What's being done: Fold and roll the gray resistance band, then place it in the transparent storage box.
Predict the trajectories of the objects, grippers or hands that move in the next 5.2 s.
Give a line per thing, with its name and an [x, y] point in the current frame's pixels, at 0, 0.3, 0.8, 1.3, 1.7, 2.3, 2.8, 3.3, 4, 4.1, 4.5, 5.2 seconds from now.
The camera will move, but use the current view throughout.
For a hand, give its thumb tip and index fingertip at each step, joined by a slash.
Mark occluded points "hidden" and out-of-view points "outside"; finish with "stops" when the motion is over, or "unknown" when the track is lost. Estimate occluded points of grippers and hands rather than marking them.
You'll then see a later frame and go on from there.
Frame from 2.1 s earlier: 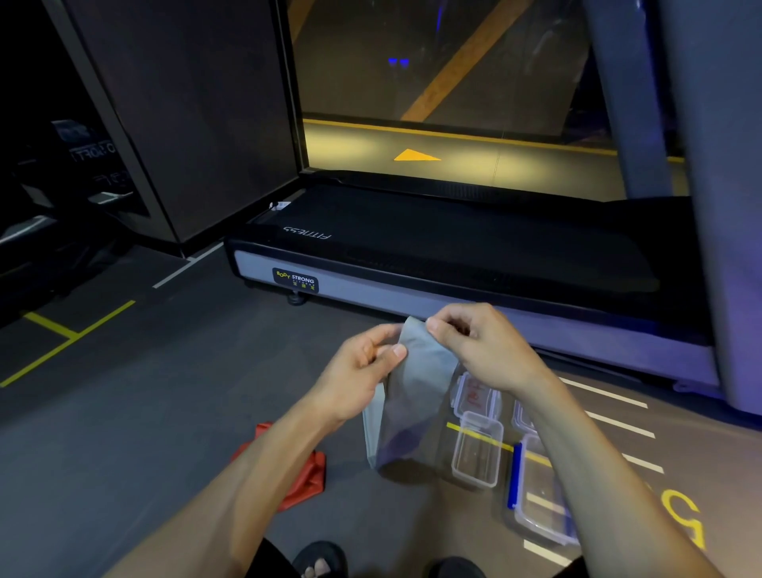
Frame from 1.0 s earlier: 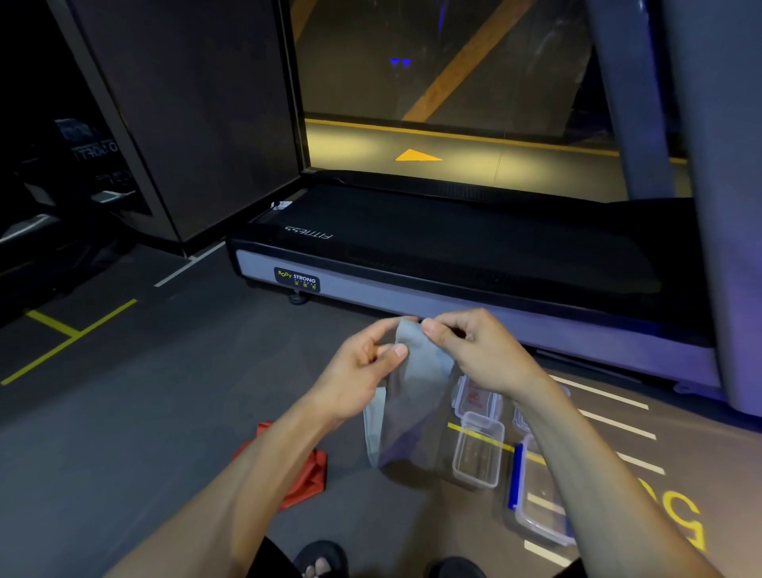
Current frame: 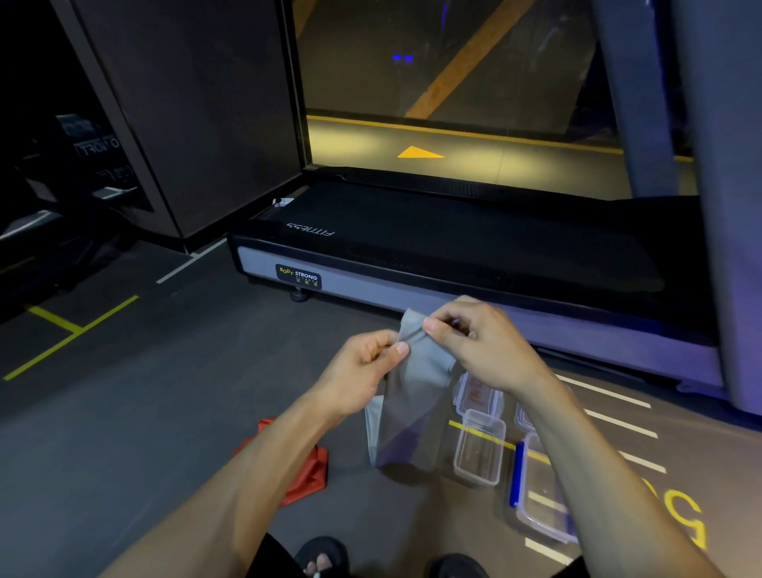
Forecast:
left hand: [402, 346]/[415, 358] [405, 338]/[414, 307] [402, 342]/[414, 335] [401, 351]/[406, 316] [400, 344]/[413, 334] [403, 346]/[414, 325] [405, 339]/[415, 329] [404, 345]/[413, 331] [399, 342]/[409, 337] [402, 341]/[412, 334] stops
right hand: [425, 321]/[427, 334] [421, 320]/[454, 350] [412, 335]/[426, 330] [420, 329]/[420, 338] [404, 341]/[418, 335] [424, 314]/[433, 344] [401, 342]/[421, 336] [424, 311]/[433, 340] [406, 340]/[421, 335] [410, 343]/[421, 333] [422, 325]/[422, 334] [422, 324]/[425, 313]

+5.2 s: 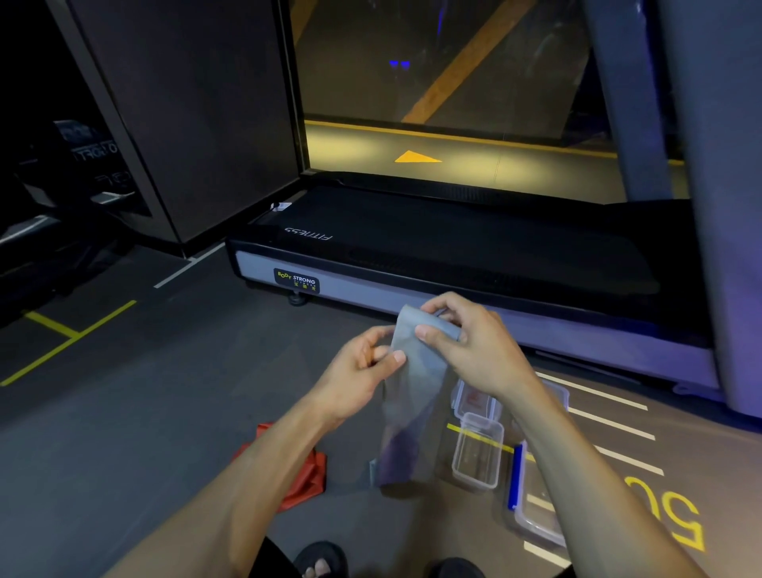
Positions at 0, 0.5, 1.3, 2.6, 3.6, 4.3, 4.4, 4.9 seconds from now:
gray resistance band: [412, 389] [413, 397] [412, 395] [415, 396] [413, 404] [413, 382] [410, 378] [410, 369]
left hand: [403, 353]/[408, 331] [406, 356]/[418, 330] [403, 348]/[413, 354] [402, 350]/[411, 359] [399, 344]/[403, 322] [403, 376]/[390, 365] [397, 371]/[383, 365] [392, 353]/[380, 356]
right hand: [418, 328]/[421, 316] [419, 324]/[412, 337] [419, 316]/[426, 339] [420, 318]/[427, 331] [405, 327]/[423, 334] [424, 292]/[432, 299] [425, 289]/[431, 298] [419, 277]/[428, 290]

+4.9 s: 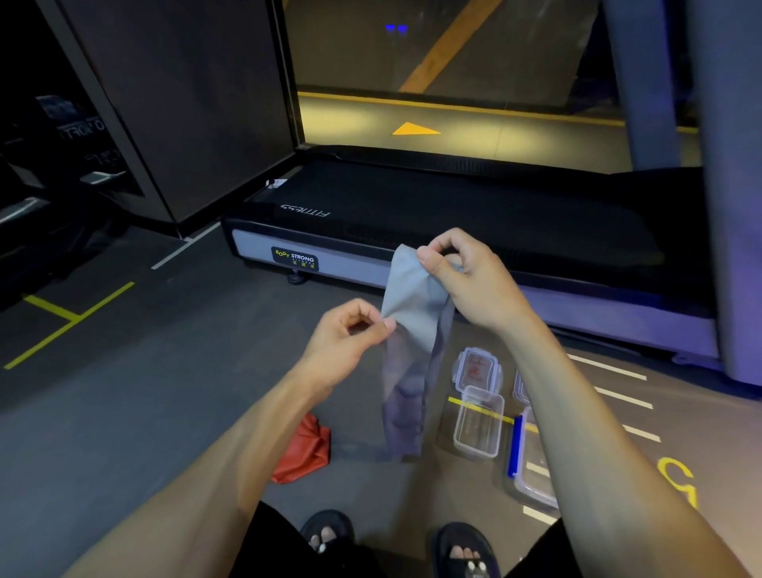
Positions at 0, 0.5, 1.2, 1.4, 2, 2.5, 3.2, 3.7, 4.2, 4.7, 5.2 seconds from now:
gray resistance band: [412, 343] [408, 354] [419, 358] [420, 357] [424, 369] [428, 348] [424, 350] [422, 367] [412, 381] [424, 374] [414, 380]
left hand: [394, 327]/[382, 330] [405, 330]/[421, 340] [405, 323]/[411, 324] [410, 324]/[412, 308] [412, 328]/[429, 347] [414, 335]/[430, 347] [416, 331]/[415, 350] [413, 345]/[414, 346] [411, 347]/[415, 353] [413, 338]/[421, 343] [413, 342]/[417, 343]
right hand: [420, 248]/[430, 262] [414, 256]/[429, 266] [427, 254]/[441, 269] [423, 254]/[436, 270] [429, 254]/[439, 264] [440, 249]/[445, 257] [449, 247]/[446, 267] [444, 270]/[438, 306] [438, 285]/[440, 311] [438, 292]/[448, 316] [437, 286]/[427, 313]

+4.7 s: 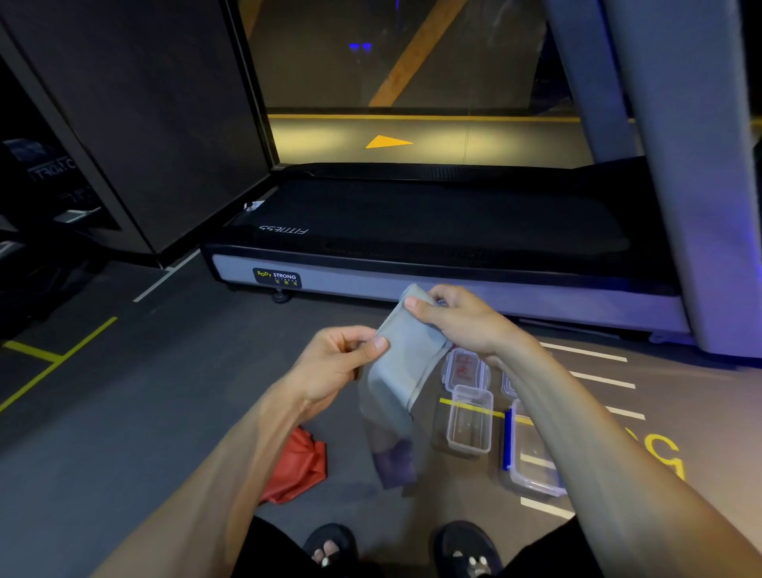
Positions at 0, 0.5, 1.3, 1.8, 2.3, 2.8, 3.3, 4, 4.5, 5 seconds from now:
left hand: [384, 341]/[393, 345] [386, 345]/[390, 346] [385, 337]/[384, 337] [383, 333]/[371, 341] [389, 339]/[383, 335] [380, 335]/[365, 334] [383, 324]/[380, 324] [379, 335]/[387, 328] [379, 335]/[385, 333] [381, 332]/[386, 345]
right hand: [401, 295]/[417, 317] [403, 290]/[399, 316] [386, 298]/[411, 333] [384, 300]/[402, 327] [386, 309]/[404, 323] [384, 307]/[396, 323] [384, 294]/[396, 300] [396, 284]/[428, 312] [396, 291]/[406, 321] [388, 300]/[400, 317]

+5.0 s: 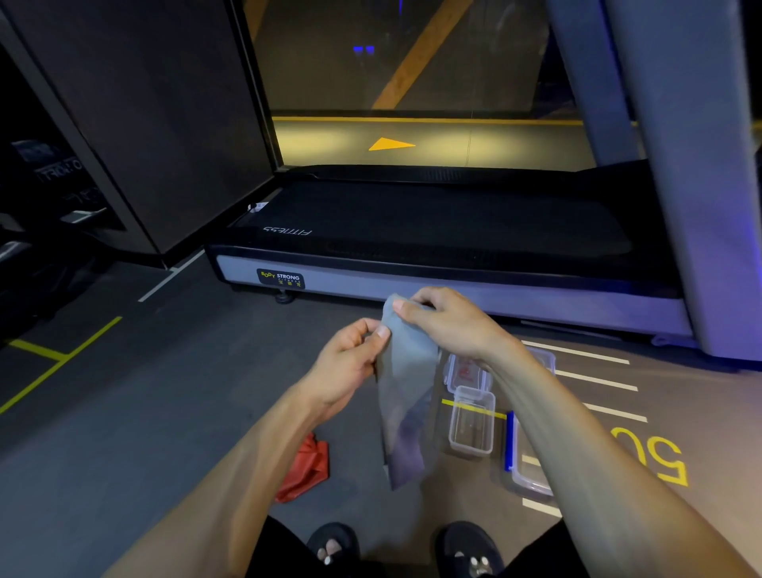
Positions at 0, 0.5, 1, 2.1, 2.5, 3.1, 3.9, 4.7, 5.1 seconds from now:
gray resistance band: [407, 381] [404, 376] [402, 378] [401, 380] [404, 367] [398, 386] [401, 320] [412, 304] [421, 334]
left hand: [385, 332]/[390, 345] [388, 330]/[392, 352] [393, 331]/[401, 348] [388, 329]/[399, 347] [393, 331]/[408, 339] [389, 323]/[387, 339] [381, 402]/[377, 389] [376, 385]/[371, 401] [341, 391]/[329, 389]
right hand: [392, 300]/[403, 317] [408, 287]/[433, 310] [396, 302]/[411, 313] [385, 322]/[404, 318] [398, 298]/[401, 309] [404, 282]/[405, 303] [380, 259]/[395, 254] [411, 215]/[413, 232] [463, 259]/[455, 290]

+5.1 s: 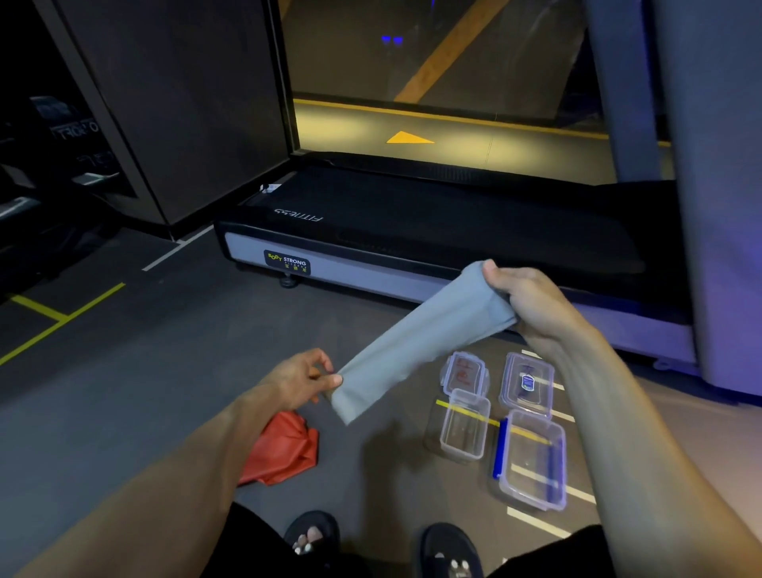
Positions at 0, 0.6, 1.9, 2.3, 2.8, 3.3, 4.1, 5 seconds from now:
gray resistance band: [429, 334] [424, 347] [413, 349] [414, 349] [401, 350] [402, 348] [395, 348] [393, 354]
left hand: [340, 381]/[329, 378] [339, 381]/[326, 388] [339, 375]/[324, 385] [342, 373]/[328, 382] [339, 373]/[325, 384] [344, 370]/[330, 380] [349, 367]/[337, 376] [355, 366]/[342, 375]
right hand: [481, 262]/[469, 292] [465, 285]/[472, 306] [452, 295]/[447, 320] [453, 291]/[440, 321] [419, 303]/[432, 316] [433, 296]/[422, 317] [415, 304]/[411, 315] [398, 318]/[404, 327]

